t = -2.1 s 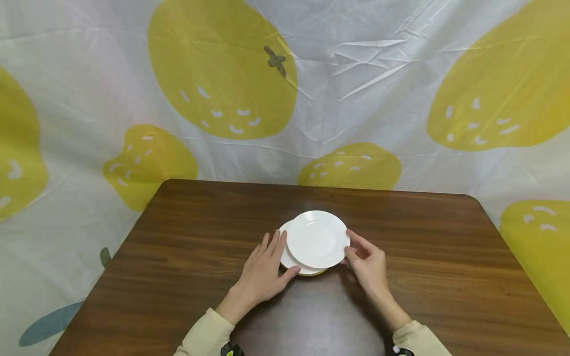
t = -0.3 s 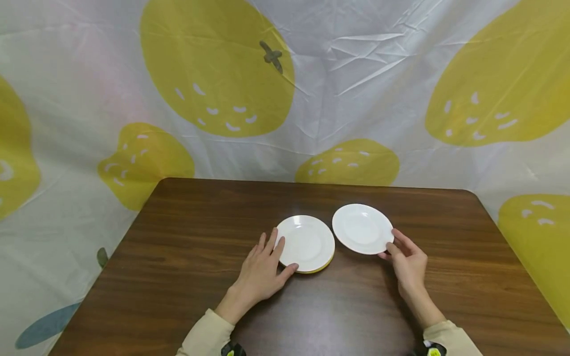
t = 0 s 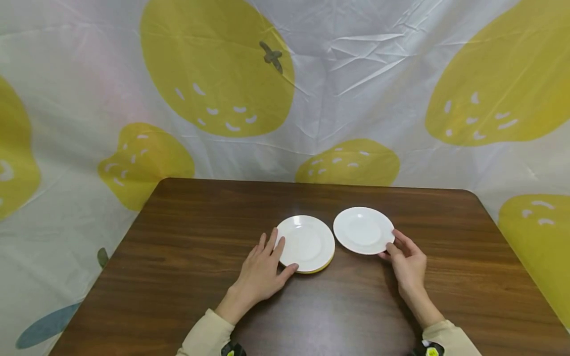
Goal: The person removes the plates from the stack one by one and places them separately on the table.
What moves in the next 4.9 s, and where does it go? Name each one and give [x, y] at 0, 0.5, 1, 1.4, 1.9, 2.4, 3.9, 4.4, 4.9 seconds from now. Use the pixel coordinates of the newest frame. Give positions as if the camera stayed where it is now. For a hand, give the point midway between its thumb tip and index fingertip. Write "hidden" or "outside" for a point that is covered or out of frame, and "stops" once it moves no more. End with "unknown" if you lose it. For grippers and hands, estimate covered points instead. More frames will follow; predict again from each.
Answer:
white plate: [305, 243] [305, 243] [305, 243] [305, 243] [305, 243] [310, 242] [332, 234] [346, 230] [358, 229]
right hand: [386, 234] [391, 236] [366, 232] [347, 236] [337, 240] [335, 238] [358, 236] [370, 235] [380, 236]

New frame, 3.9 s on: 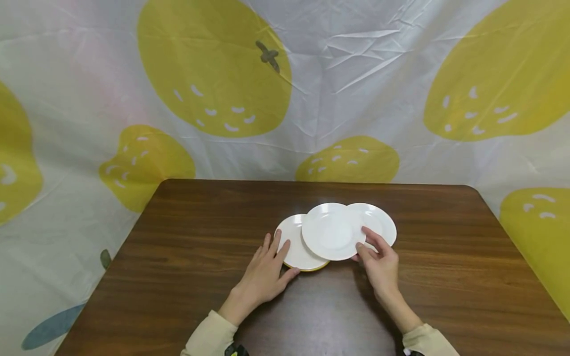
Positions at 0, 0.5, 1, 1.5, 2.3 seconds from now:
white plate: [333, 231] [346, 227] [359, 226] [372, 223] [394, 224]
right hand: [358, 234] [371, 232] [381, 233] [393, 231] [413, 234]

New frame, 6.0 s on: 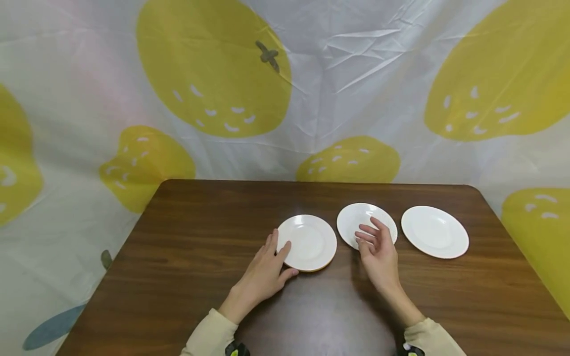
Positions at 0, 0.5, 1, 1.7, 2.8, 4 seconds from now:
white plate: [306, 242] [308, 244] [309, 244] [321, 241] [356, 246] [403, 259]
right hand: [364, 227] [343, 236] [340, 239] [349, 238] [383, 247] [425, 264]

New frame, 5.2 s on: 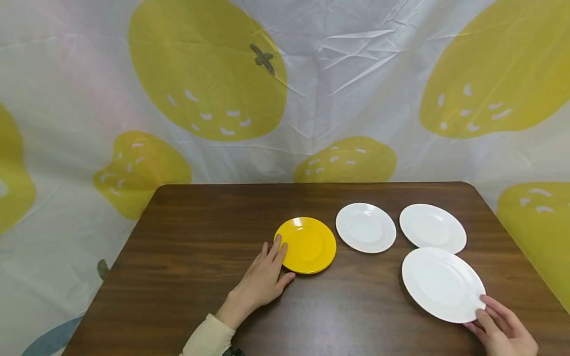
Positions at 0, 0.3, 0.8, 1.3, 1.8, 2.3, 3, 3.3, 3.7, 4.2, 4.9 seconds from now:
white plate: [444, 285] [453, 290] [466, 298] [471, 300] stops
right hand: [470, 295] [481, 300] [494, 306] [500, 313] [501, 299] [470, 275] [413, 249] [385, 245] [354, 244] [343, 243] [336, 245]

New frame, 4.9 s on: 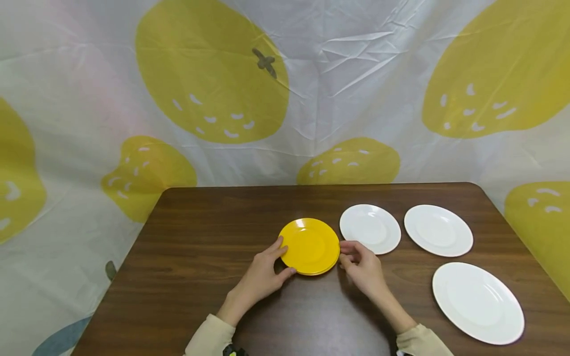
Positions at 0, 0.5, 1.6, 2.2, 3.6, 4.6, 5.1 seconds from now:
yellow plate: [309, 246] [308, 245] [305, 245] [294, 243] [250, 236] stops
left hand: [295, 252] [287, 244] [283, 241] [272, 239] [232, 237] stops

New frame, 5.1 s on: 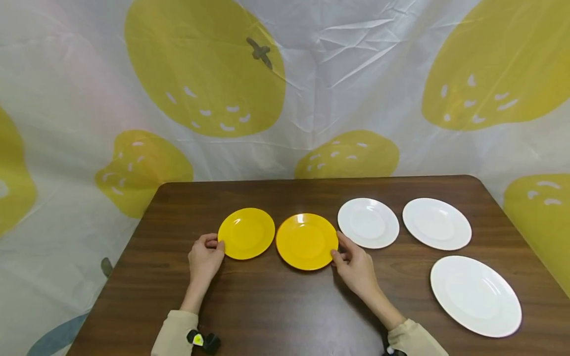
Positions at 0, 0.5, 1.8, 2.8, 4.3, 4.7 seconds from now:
yellow plate: [307, 241] [307, 241] [305, 242] [296, 239] [238, 227] [217, 222]
left hand: [227, 235] [247, 232] [283, 235] [273, 231] [218, 226] [199, 227]

